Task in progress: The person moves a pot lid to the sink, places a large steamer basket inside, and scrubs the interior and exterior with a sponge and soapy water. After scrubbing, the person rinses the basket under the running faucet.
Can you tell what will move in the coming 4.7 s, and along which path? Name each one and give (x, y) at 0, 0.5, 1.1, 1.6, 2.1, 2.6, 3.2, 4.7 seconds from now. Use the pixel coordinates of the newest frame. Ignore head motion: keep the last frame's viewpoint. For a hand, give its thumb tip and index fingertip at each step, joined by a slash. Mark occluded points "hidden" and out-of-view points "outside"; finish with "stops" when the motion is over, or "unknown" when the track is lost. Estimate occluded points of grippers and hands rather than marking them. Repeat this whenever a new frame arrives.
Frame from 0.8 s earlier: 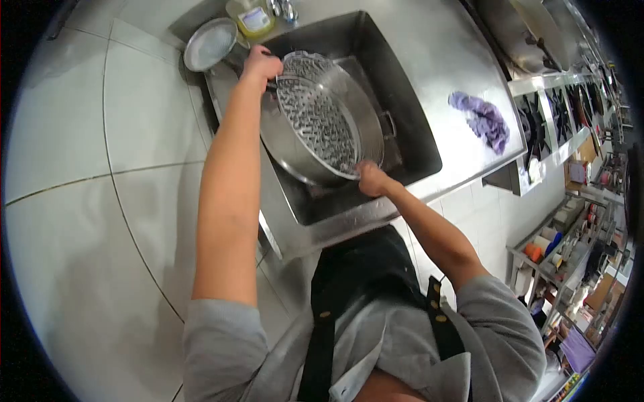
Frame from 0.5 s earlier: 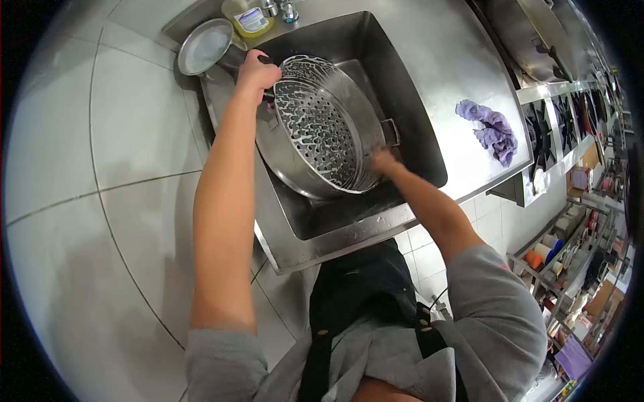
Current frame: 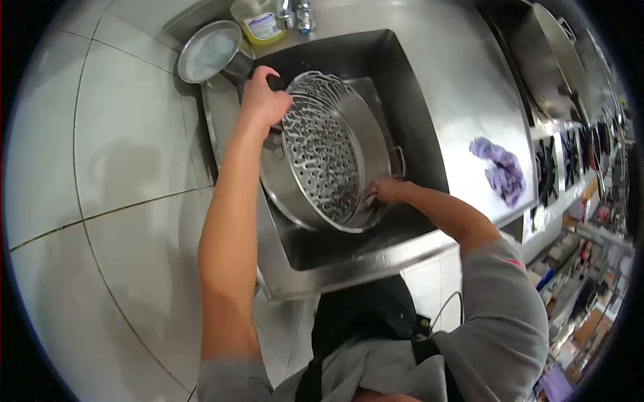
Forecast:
large perforated steel steamer basket: (325, 152) (313, 150) (308, 156) (310, 156) (332, 161) (346, 159) (334, 154) (346, 153)
grey scouring sponge: (370, 197) (363, 128) (380, 178) (377, 149) (395, 163) (367, 90) (283, 99) (370, 107)
left hand: (284, 100)/(275, 79) (284, 95)/(273, 73) (285, 93)/(272, 73) (285, 91)/(273, 71) (318, 157)/(293, 133) (332, 223)/(307, 212) stops
right hand: (373, 195)/(362, 191) (367, 147)/(356, 138) (382, 166)/(374, 151) (378, 173)/(371, 159) (396, 157)/(390, 153) (357, 103)/(358, 85) (286, 141)/(269, 129) (361, 116)/(363, 99)

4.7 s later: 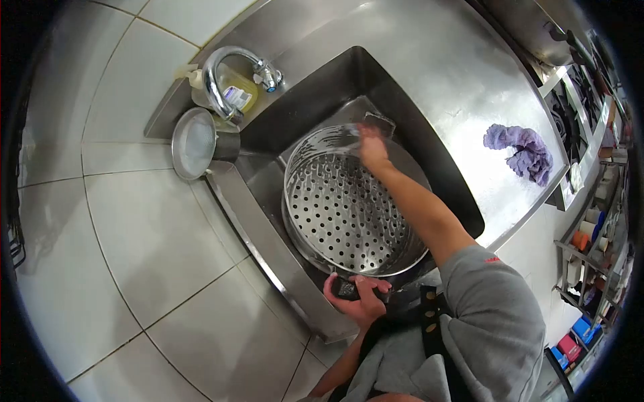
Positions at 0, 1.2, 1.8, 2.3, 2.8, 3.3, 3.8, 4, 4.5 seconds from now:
large perforated steel steamer basket: (354, 203) (351, 204) (318, 207) (298, 216) (298, 217) (292, 222) (300, 226) (306, 225) (311, 399)
grey scouring sponge: (372, 129) (400, 149) (351, 137) (392, 203) (360, 131) (376, 168) (390, 204) (390, 214) (409, 154)
left hand: (361, 277)/(336, 272) (364, 276)/(337, 272) (301, 226)/(285, 216) (290, 214)/(275, 206) (291, 211)/(276, 202) (291, 213)/(276, 203) (289, 214)/(274, 204) (291, 214)/(276, 203) (264, 401)/(220, 371)
right hand: (366, 142)/(362, 124) (395, 159)/(392, 140) (363, 156)/(351, 150) (386, 176)/(375, 169) (378, 157)/(366, 146) (376, 168)/(366, 163) (395, 214)/(382, 212) (395, 212)/(385, 203) (415, 144)/(405, 146)

